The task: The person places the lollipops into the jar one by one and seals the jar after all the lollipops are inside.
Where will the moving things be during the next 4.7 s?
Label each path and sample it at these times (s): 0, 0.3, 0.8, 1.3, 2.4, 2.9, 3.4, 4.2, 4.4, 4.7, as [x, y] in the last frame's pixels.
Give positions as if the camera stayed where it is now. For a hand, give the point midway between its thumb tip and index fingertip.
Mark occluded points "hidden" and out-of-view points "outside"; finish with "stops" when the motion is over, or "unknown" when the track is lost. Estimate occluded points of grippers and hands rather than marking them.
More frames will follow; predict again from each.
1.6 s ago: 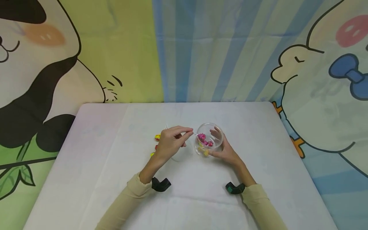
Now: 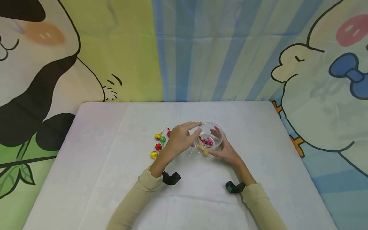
yellow lollipop: [154, 155] [154, 155] [154, 155] [153, 153] [144, 156] [147, 155] [174, 140] [208, 138] stops
left hand: [199, 129] [168, 138] [152, 161] [157, 167] [129, 164] [133, 161] [158, 138] [204, 137] stops

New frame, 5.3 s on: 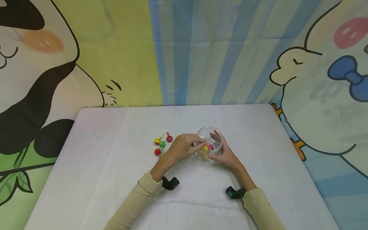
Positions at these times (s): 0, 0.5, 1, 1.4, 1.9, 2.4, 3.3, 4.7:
red lollipop: [158, 152] [158, 152] [158, 152] [158, 152] [158, 150] [152, 150] [159, 146] [211, 145]
left hand: [204, 146] [180, 144] [155, 150] [157, 158] [161, 163] [147, 152] [145, 150] [207, 140]

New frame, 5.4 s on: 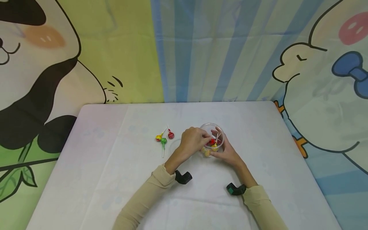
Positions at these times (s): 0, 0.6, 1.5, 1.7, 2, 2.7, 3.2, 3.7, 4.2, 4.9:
green lollipop: [163, 141] [163, 141] [163, 141] [163, 141] [164, 141] [167, 146] [173, 145] [190, 135] [211, 138] [210, 139]
left hand: [210, 139] [196, 132] [163, 150] [164, 150] [160, 153] [156, 151] [161, 145] [182, 130] [210, 132] [208, 136]

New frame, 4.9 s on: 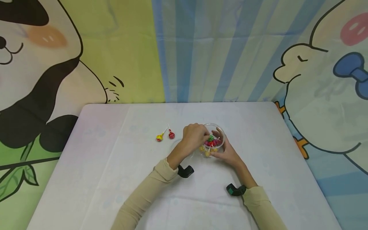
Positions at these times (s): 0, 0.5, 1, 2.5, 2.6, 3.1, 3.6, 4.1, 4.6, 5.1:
yellow lollipop: [159, 138] [159, 138] [159, 138] hidden hidden [154, 142] [158, 143] [181, 134] [209, 138] [211, 139]
left hand: [209, 136] [191, 139] [167, 133] [164, 129] [163, 129] [146, 139] [145, 148] [172, 133] [206, 134] [209, 137]

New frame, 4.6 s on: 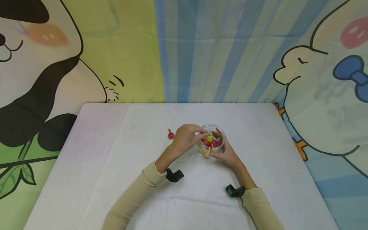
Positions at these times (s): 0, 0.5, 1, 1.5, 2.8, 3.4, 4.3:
red lollipop: [171, 135] [171, 135] [171, 135] [171, 135] [160, 140] [176, 123] [208, 137]
left hand: [206, 134] [209, 137] [189, 132] [163, 136] [148, 142] [163, 128] [204, 131]

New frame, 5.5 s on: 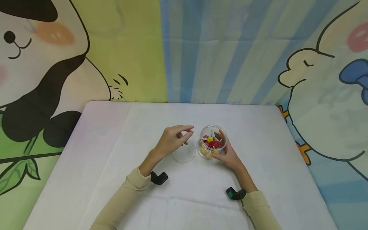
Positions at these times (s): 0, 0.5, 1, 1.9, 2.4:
clear round jar lid: [184, 151] [184, 151] [184, 151] [179, 135] [206, 134]
left hand: [192, 133] [178, 148] [180, 150] [178, 136] [203, 135]

